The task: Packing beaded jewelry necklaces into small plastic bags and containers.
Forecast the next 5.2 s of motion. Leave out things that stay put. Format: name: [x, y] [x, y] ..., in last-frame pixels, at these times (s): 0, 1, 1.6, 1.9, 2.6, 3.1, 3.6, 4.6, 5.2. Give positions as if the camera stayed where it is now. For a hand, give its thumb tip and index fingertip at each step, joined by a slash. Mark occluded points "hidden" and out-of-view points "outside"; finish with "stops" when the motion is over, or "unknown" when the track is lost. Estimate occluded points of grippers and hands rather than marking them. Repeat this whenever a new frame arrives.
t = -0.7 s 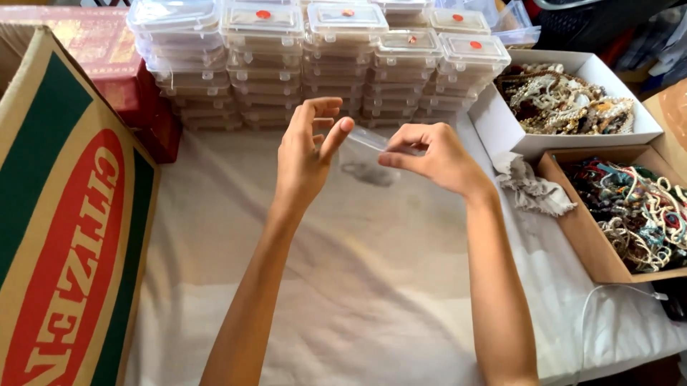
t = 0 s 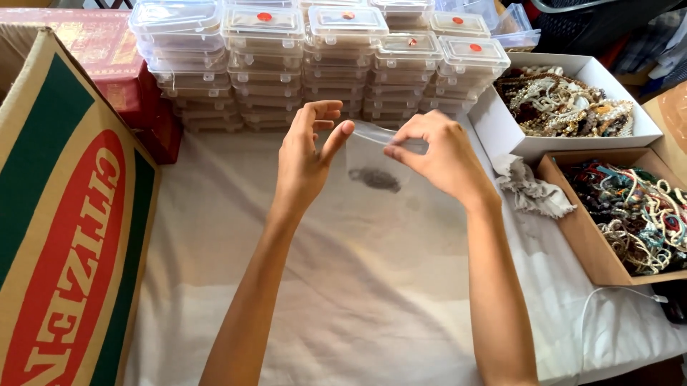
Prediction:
small clear zip bag with dark beads: [377, 165] [375, 185] [386, 197] [381, 196] [373, 196] [372, 190] [367, 185] [383, 200] [394, 192]
left hand: [353, 122]/[335, 105] [370, 200]/[369, 192] [383, 229]/[377, 196] [376, 213]/[372, 196] [374, 212]/[367, 184] [371, 203]/[365, 186] [364, 194]/[360, 180] [363, 194]/[364, 191] [365, 201]/[352, 179]
right hand: [386, 156]/[394, 148] [387, 200]/[383, 197] [394, 200]/[391, 195] [395, 195]/[390, 191] [389, 201]/[385, 198] [403, 194]/[396, 187] [404, 197]/[401, 196] [403, 202]/[397, 189] [416, 193]/[412, 182]

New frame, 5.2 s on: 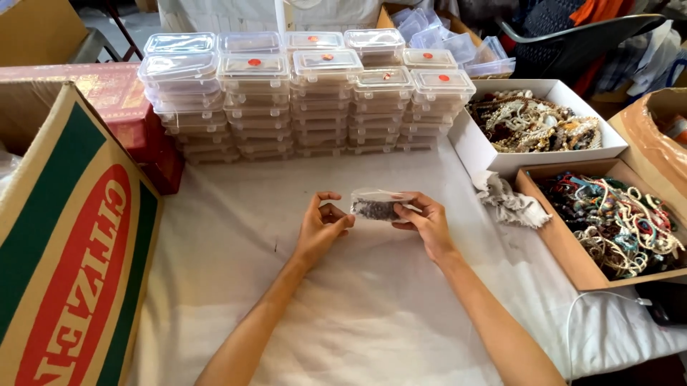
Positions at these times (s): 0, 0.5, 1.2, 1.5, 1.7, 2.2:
small clear zip bag with dark beads: [378, 207] [374, 221] [370, 219] [371, 216] [364, 216] [373, 219]
left hand: [350, 217]/[339, 197] [354, 219]/[357, 212] [352, 212]/[342, 194] [362, 229]/[363, 206] [355, 217]/[353, 207] [364, 231]/[364, 201]
right hand: [398, 207]/[394, 197] [394, 213]/[388, 211] [398, 210]/[385, 206] [391, 209]/[385, 201] [384, 215]/[380, 205] [372, 230]/[377, 190]

